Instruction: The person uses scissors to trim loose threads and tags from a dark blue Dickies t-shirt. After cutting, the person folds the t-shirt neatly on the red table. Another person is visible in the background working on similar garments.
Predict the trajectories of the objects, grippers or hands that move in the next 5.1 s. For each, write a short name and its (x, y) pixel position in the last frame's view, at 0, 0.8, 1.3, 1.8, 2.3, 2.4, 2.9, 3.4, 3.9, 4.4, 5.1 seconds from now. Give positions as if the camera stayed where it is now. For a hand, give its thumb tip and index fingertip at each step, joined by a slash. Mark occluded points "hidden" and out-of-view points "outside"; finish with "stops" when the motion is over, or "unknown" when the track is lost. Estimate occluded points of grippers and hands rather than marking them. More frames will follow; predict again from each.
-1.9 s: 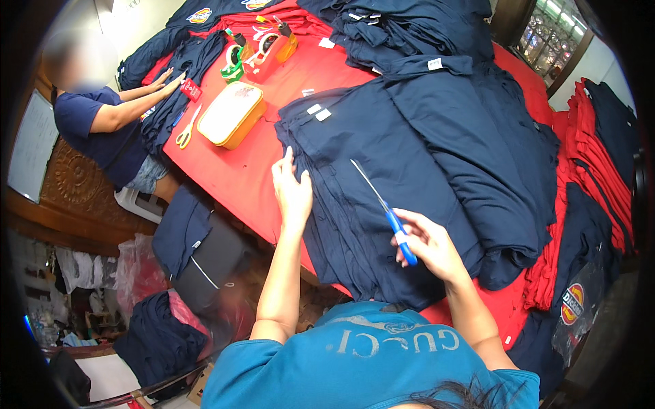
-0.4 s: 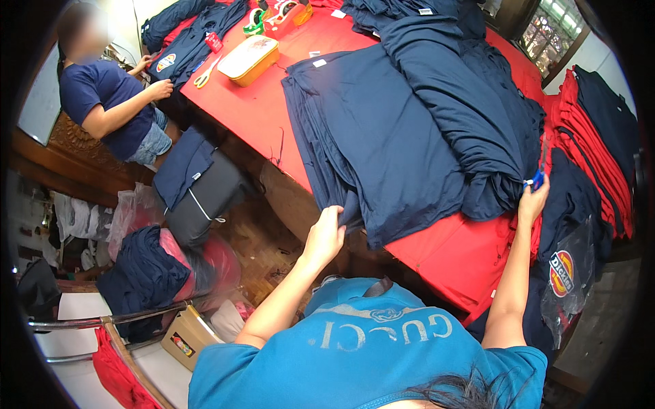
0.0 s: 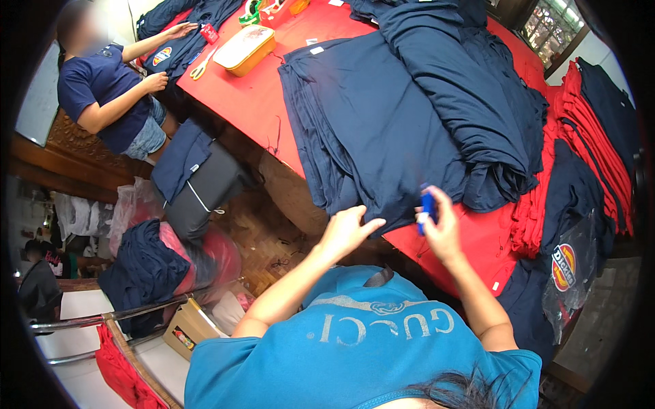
blue-handled scissors: (426, 199) (378, 237) (567, 212) (461, 207) (414, 220) (420, 221) (404, 217) (380, 227) (369, 162) (368, 162) (358, 141)
stack of navy shirts: (409, 123) (409, 124) (419, 125) (410, 129) (402, 142) (404, 143) (409, 135) (404, 125) (398, 115) (395, 105) (395, 103)
navy shirt with white tag: hidden hidden (377, 126) (367, 132) (365, 149) (366, 149) (371, 144) (366, 136) (367, 123) (369, 111) (372, 108)
left hand: (378, 219)/(357, 220) (376, 230)/(375, 235) (357, 214)/(350, 204) (382, 219)/(374, 220) (358, 227)/(352, 230) (366, 223)/(360, 229) (380, 231)/(378, 222) (308, 112)/(311, 110) (329, 130)/(318, 135) (325, 121)/(322, 121) (339, 126)/(339, 113)
right hand: (428, 215)/(435, 187) (398, 247)/(389, 222) (558, 191)/(558, 189) (454, 222)/(462, 200) (413, 243)/(418, 219) (417, 243)/(422, 219) (397, 247)/(406, 215) (392, 247)/(388, 221) (373, 185)/(379, 164) (370, 187)/(377, 166) (366, 162)/(371, 142)

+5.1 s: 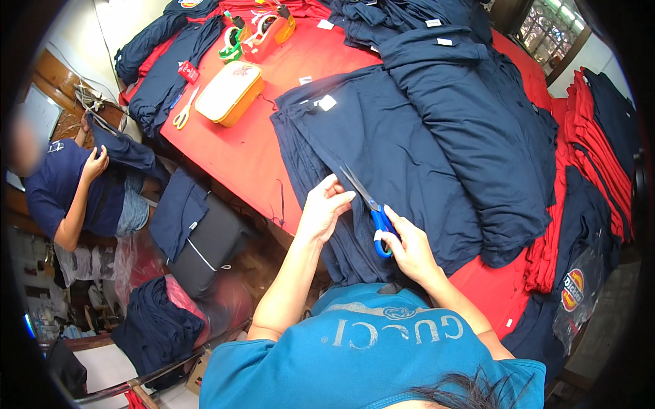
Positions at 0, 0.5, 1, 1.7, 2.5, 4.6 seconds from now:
blue-handled scissors: (375, 210) (370, 198) (366, 188) (368, 189) (564, 234) (542, 266)
stack of navy shirts: (414, 166) (415, 163) (416, 159) (416, 160) (426, 189) (428, 186)
navy shirt with white tag: (387, 169) (386, 165) (389, 164) (389, 162) (491, 159) hidden
left hand: (351, 194)/(349, 175) (355, 195)/(352, 166) (347, 175)/(347, 155) (342, 175)/(332, 148) (367, 11)/outside (352, 256)/(340, 252)
right hand: (384, 235)/(387, 209) (380, 223)/(382, 198) (376, 214)/(378, 189) (384, 207)/(373, 190) (548, 246)/(561, 232) (528, 272)/(540, 255)

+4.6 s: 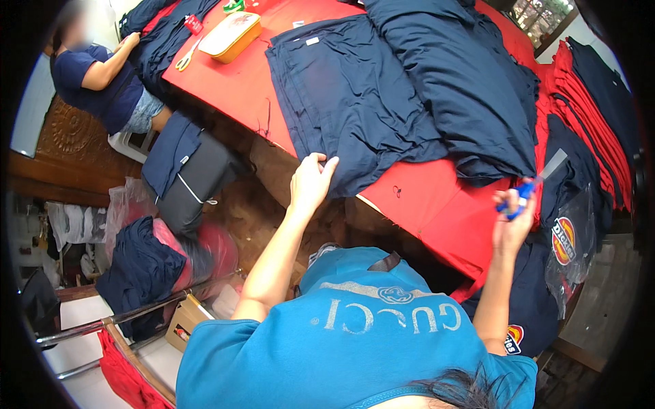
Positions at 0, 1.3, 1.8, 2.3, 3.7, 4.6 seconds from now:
blue-handled scissors: (527, 190) (535, 93) (520, 183) (392, 196) (436, 160) (399, 189)
stack of navy shirts: (404, 97) (408, 88) (416, 92) (408, 96) (448, 88) (448, 88)
left hand: (333, 162)/(322, 161) (311, 174)/(309, 165) (332, 181)/(330, 171) (327, 228)/(335, 218) (344, 200)/(347, 202) (339, 112)/(346, 111)
right hand: (513, 193)/(524, 180) (525, 89)/(527, 89) (506, 188)/(516, 175) (391, 218)/(390, 180) (428, 180)/(436, 152) (389, 217)/(398, 180)

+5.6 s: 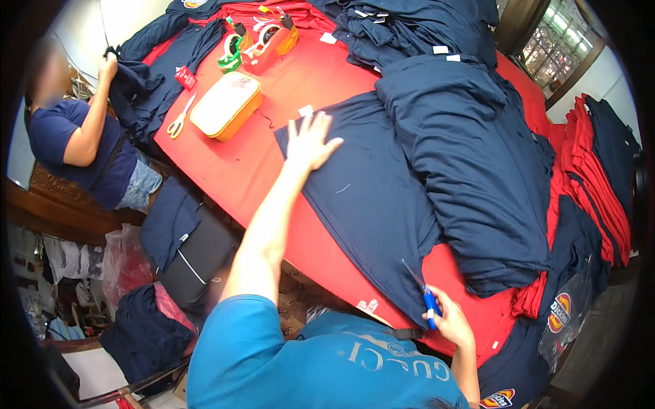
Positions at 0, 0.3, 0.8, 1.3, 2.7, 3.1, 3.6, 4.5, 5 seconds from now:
blue-handled scissors: (427, 294) (421, 300) (424, 304) (443, 332) (551, 249) (543, 223) (551, 210) (347, 319) (579, 252)
stack of navy shirts: (461, 169) (461, 169) (461, 169) (461, 169) (468, 175) (470, 176) (426, 187) (451, 197) (463, 216)
plain navy shirt: (363, 189) (356, 184) (369, 203) (388, 237) hidden hidden hidden hidden hidden
left hand: (338, 140)/(325, 115) (282, 118)/(264, 106) (300, 165)/(279, 163) (315, 210)/(288, 185) (457, 139)/(491, 105) (449, 138)/(471, 118) (283, 197)/(292, 186) (305, 239)/(316, 224) (412, 223)/(412, 190)
right hand: (429, 314)/(429, 287) (424, 322)/(423, 295) (423, 323)/(424, 295) (447, 349)/(444, 324) (531, 254)/(559, 250) (528, 230)/(544, 218) (538, 222)/(555, 209) (375, 332)/(356, 319) (574, 259)/(579, 253)

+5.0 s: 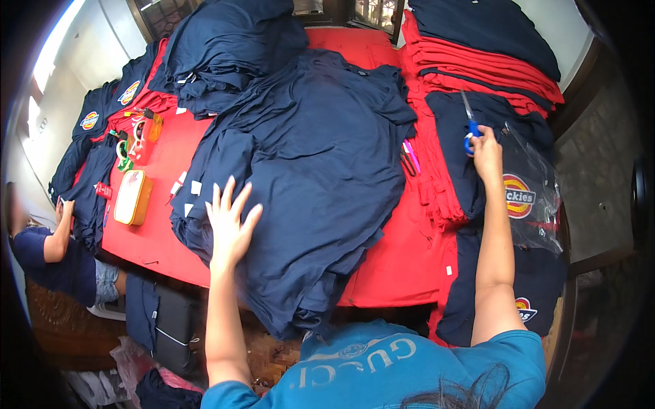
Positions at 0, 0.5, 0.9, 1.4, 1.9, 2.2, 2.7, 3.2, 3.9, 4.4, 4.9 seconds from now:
blue-handled scissors: (472, 127) (474, 145) stops
stack of navy shirts: (302, 179) (293, 180) (298, 184) (295, 183) (287, 191) (276, 195) (272, 174) (187, 218) (250, 242) (251, 234) (271, 225)
navy sleeveless shirt with Dickies label: hidden hidden hidden hidden hidden hidden hidden hidden (259, 237) (265, 229) (280, 226)
left hand: (256, 209)/(243, 186) (209, 213)/(193, 205) (207, 228)/(185, 234) (247, 285)/(232, 291) (269, 301)/(291, 293) (278, 283)/(300, 276) (212, 232)/(237, 213) (76, 328)/(78, 282) (214, 370)/(233, 356) (216, 239)/(194, 234) (206, 216)/(202, 207)
right hand: (475, 137)/(477, 128) (405, 140)/(396, 136) (418, 92)/(416, 84) (402, 162)/(403, 154) (406, 166)/(409, 163) (408, 181)/(408, 174) (372, 199)/(374, 189) (336, 121)/(336, 117) (275, 194)/(281, 181) (346, 126)/(355, 114) (395, 212)/(403, 213)

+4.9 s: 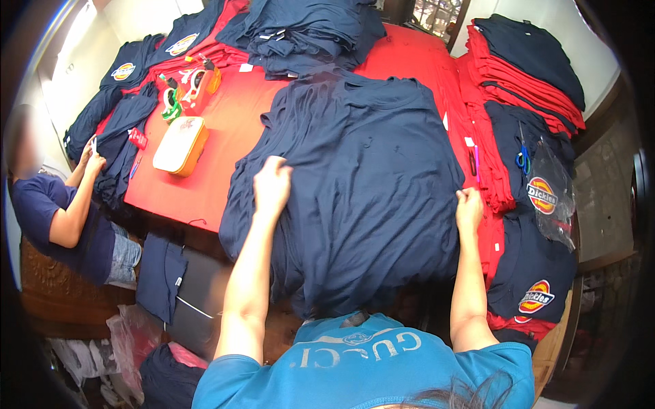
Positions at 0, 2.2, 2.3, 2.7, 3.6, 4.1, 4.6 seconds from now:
stack of navy shirts: (353, 189) (342, 197) stops
navy sleeveless shirt with Dickies label: (368, 189) (353, 173) (353, 173) (356, 172) (340, 177) (328, 192) (340, 189)
left hand: (287, 170)/(282, 161) (274, 205)/(277, 200) (277, 205)/(278, 200) (272, 207)/(274, 202) (279, 161)/(272, 154) (278, 201)/(271, 194) (301, 268)/(308, 256)
right hand: (461, 192)/(466, 194) (425, 208)/(423, 204) (429, 208)/(427, 204) (429, 212)/(428, 207) (286, 137)/(278, 130) (295, 137)/(294, 132) (355, 145)/(360, 133)

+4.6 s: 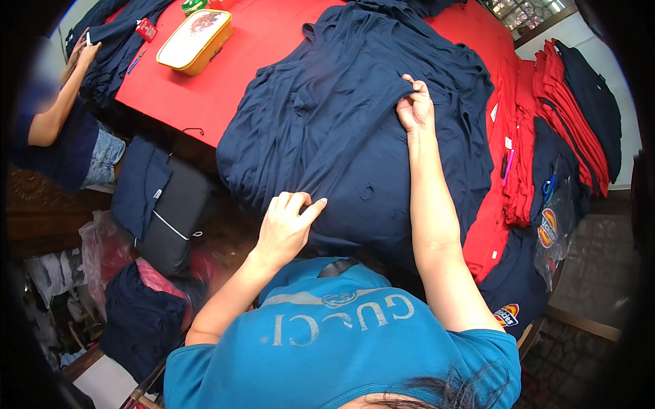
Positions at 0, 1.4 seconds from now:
navy sleeveless shirt with Dickies label: (379, 138) (409, 154)
left hand: (308, 215)/(320, 204) (399, 142)/(415, 120)
right hand: (404, 95)/(415, 86) (470, 211)/(476, 203)

